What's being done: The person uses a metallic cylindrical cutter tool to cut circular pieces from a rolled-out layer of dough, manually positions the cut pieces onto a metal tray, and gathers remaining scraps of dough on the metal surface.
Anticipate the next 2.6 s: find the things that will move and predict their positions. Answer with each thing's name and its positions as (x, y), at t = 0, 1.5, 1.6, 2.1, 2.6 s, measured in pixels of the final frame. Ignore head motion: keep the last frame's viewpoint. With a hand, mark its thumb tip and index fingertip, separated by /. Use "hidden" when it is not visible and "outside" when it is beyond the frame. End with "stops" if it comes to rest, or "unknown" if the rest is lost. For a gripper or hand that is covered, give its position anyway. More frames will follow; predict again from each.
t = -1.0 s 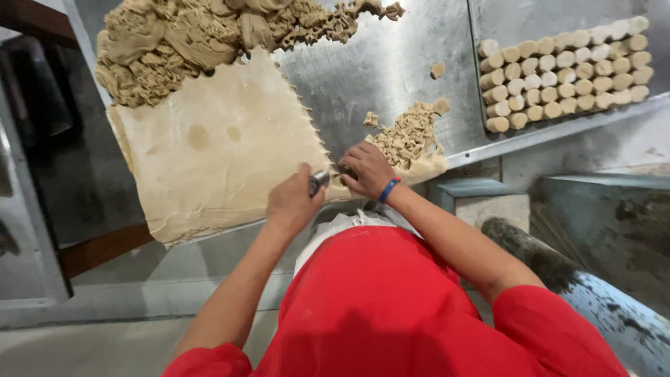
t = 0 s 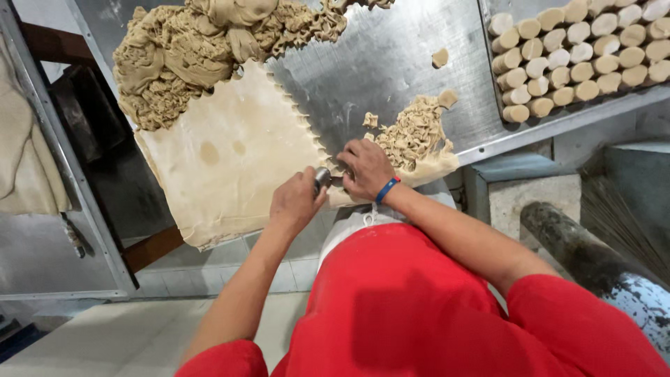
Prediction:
metal cylindrical dough cutter: (320, 179) (335, 159) (329, 158) (301, 200) (286, 174)
left hand: (324, 191)/(309, 180) (346, 177)/(345, 165) (337, 165)/(328, 150) (312, 199)/(280, 183) (298, 168)/(281, 154)
right hand: (346, 173)/(341, 158) (356, 171)/(349, 151) (360, 163)/(351, 139) (344, 129)/(320, 127) (420, 103)/(402, 76)

